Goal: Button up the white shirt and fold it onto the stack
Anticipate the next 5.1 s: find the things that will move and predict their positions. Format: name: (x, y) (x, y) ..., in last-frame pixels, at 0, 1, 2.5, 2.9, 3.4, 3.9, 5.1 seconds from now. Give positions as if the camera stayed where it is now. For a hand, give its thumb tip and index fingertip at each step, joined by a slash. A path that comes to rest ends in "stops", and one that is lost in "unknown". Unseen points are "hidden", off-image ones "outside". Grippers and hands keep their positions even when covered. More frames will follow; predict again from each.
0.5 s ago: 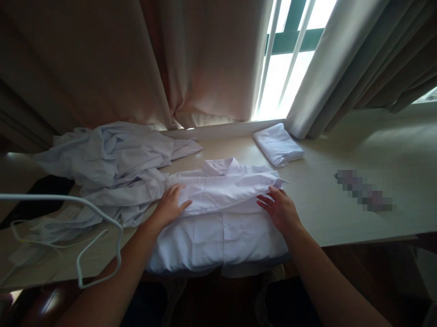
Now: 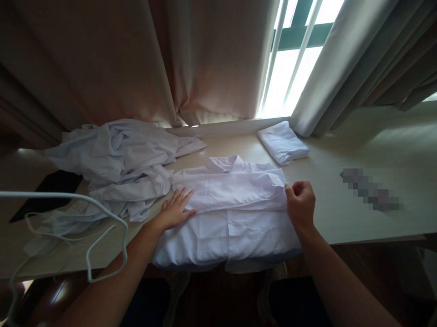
right hand: (287, 185)/(291, 189) (289, 192)/(286, 186) (282, 189)/(282, 179) (280, 186)/(280, 173) (264, 199)/(270, 184) (264, 189)/(270, 181) (258, 189)/(267, 177)

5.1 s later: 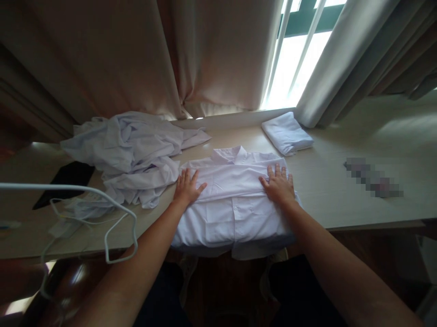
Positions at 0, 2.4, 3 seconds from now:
white collared shirt: (234, 202) (233, 231) (228, 266)
left hand: (206, 184)/(197, 171) (169, 298)/(174, 291) outside
right hand: (263, 178)/(272, 167) (276, 270)/(279, 269) outside

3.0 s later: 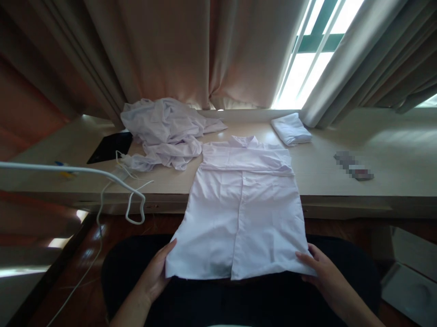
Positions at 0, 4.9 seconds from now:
right hand: (294, 251)/(296, 244) (327, 286)/(317, 280)

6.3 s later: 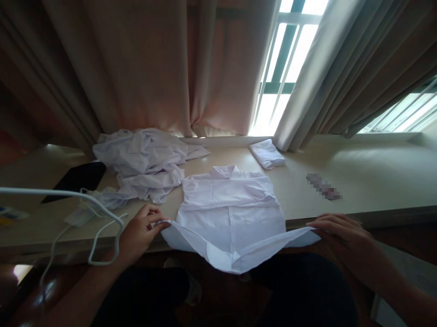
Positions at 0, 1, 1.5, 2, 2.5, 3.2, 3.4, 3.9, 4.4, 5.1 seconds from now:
white collared shirt: (231, 218) (233, 195) (227, 193) (230, 191) (230, 193) (231, 192) (231, 192) (232, 193) (229, 197) (226, 197)
left hand: (171, 222)/(171, 221) (194, 169)/(191, 171) (192, 177)/(187, 174) unknown
right hand: (316, 233)/(309, 228) (258, 162)/(262, 162) (243, 178)/(242, 174) (228, 215)/(225, 204) (231, 223)/(225, 211) (230, 206)/(232, 194) (231, 208)/(233, 195) (252, 203)/(258, 193) (252, 215)/(262, 204) (243, 198)/(249, 188)

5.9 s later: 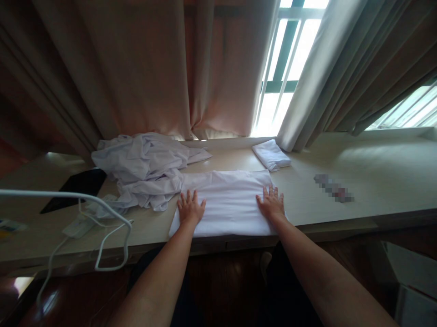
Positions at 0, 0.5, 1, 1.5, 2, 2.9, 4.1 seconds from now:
left hand: (205, 200)/(195, 191) (207, 196)/(200, 187) (220, 187)/(221, 179) (208, 184)/(205, 177) (207, 183)/(204, 176) unknown
right hand: (259, 196)/(267, 188) (252, 192)/(263, 183) (226, 185)/(229, 177) (248, 181)/(253, 174) (247, 180)/(251, 173) unknown

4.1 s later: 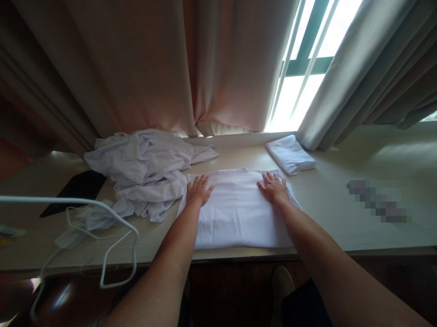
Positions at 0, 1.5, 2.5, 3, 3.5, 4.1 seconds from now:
right hand: (259, 183)/(264, 174) (260, 182)/(264, 172) (254, 183)/(259, 174) (249, 183)/(254, 176) (242, 185)/(247, 176) (238, 185)/(241, 176)

